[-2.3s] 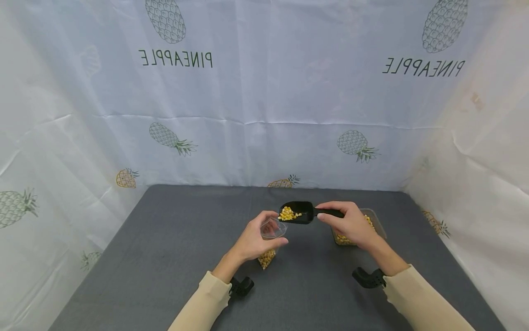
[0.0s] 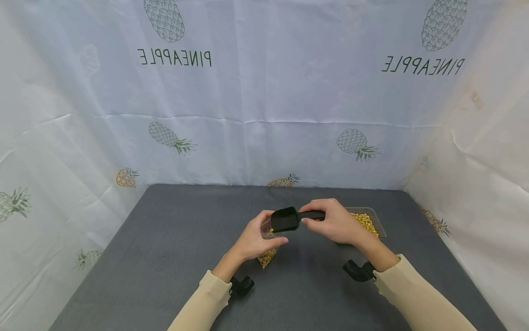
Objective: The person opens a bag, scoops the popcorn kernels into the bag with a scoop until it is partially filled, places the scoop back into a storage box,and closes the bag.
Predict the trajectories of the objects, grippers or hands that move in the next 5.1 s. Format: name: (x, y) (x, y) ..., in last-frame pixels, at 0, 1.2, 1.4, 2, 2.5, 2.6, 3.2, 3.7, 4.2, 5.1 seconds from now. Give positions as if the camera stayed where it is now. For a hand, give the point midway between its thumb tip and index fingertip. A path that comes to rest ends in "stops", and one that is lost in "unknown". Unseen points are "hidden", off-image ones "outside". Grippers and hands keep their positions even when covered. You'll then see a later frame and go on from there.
black plastic scoop: (292, 218) (320, 213) (326, 213) (345, 214) (357, 219) (360, 219) (371, 223) (374, 227) (371, 228) (364, 226)
right hand: (301, 220) (335, 215) (341, 215) (358, 218) (372, 222) (374, 223) (385, 226) (388, 230) (384, 231) (373, 230)

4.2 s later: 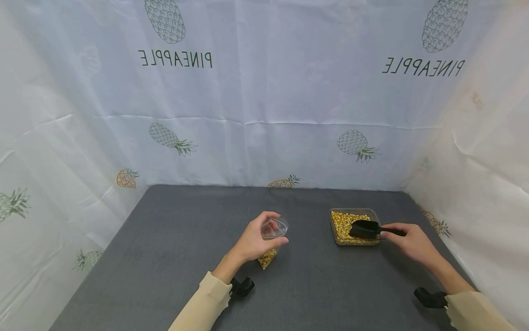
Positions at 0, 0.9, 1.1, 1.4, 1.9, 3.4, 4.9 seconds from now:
black plastic scoop: (371, 230) (365, 227) (363, 226) (363, 227) (365, 226) (353, 218) (319, 215)
right hand: (384, 232) (373, 232) (372, 231) (373, 231) (377, 230) (369, 222) (334, 217)

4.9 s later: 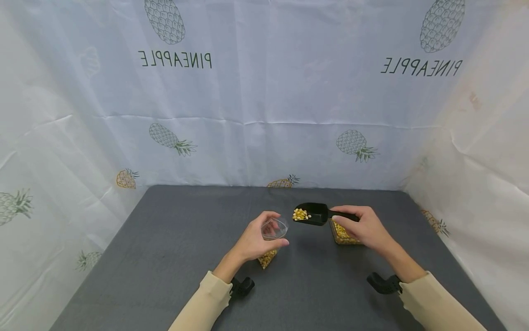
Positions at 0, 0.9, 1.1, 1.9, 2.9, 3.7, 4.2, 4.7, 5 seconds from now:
black plastic scoop: (318, 214) (300, 216) (297, 216) (294, 218) (294, 218) (326, 214) (345, 217) (363, 221) (371, 225)
right hand: (334, 216) (314, 217) (311, 219) (305, 221) (306, 221) (340, 218) (361, 220) (377, 227) (385, 230)

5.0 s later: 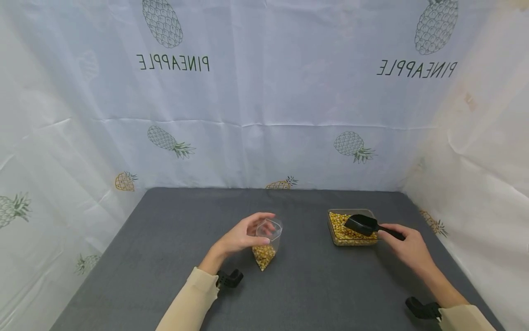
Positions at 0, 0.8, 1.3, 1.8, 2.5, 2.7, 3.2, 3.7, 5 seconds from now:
right hand: (383, 231) (385, 236) (381, 234) (343, 234) (292, 243) (285, 243) (281, 240) (283, 237) (294, 233)

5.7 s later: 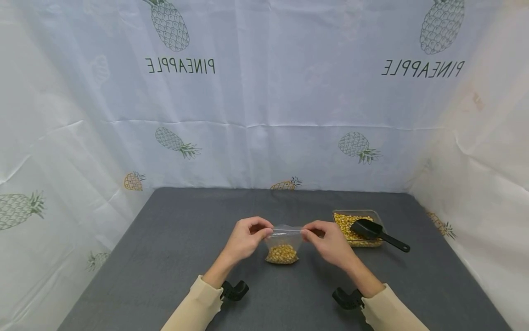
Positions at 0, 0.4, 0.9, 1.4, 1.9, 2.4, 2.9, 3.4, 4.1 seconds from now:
left hand: (273, 233) (273, 234) (272, 232) (274, 232) (274, 232) (273, 233) (282, 236) (286, 236) (287, 236)
right hand: (302, 236) (301, 236) (296, 233) (289, 233) stops

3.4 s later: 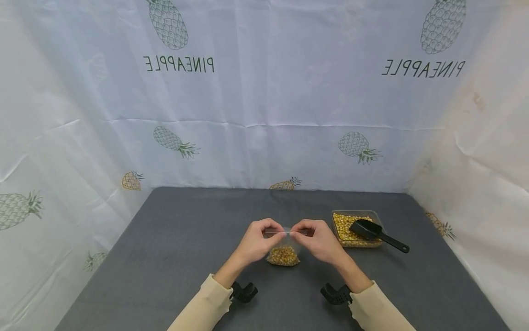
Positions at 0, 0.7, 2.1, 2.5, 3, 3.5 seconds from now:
left hand: (286, 237) (287, 237) (277, 238) (273, 238) (271, 239) unknown
right hand: (291, 237) (289, 237) (298, 239) (300, 239) (303, 240) unknown

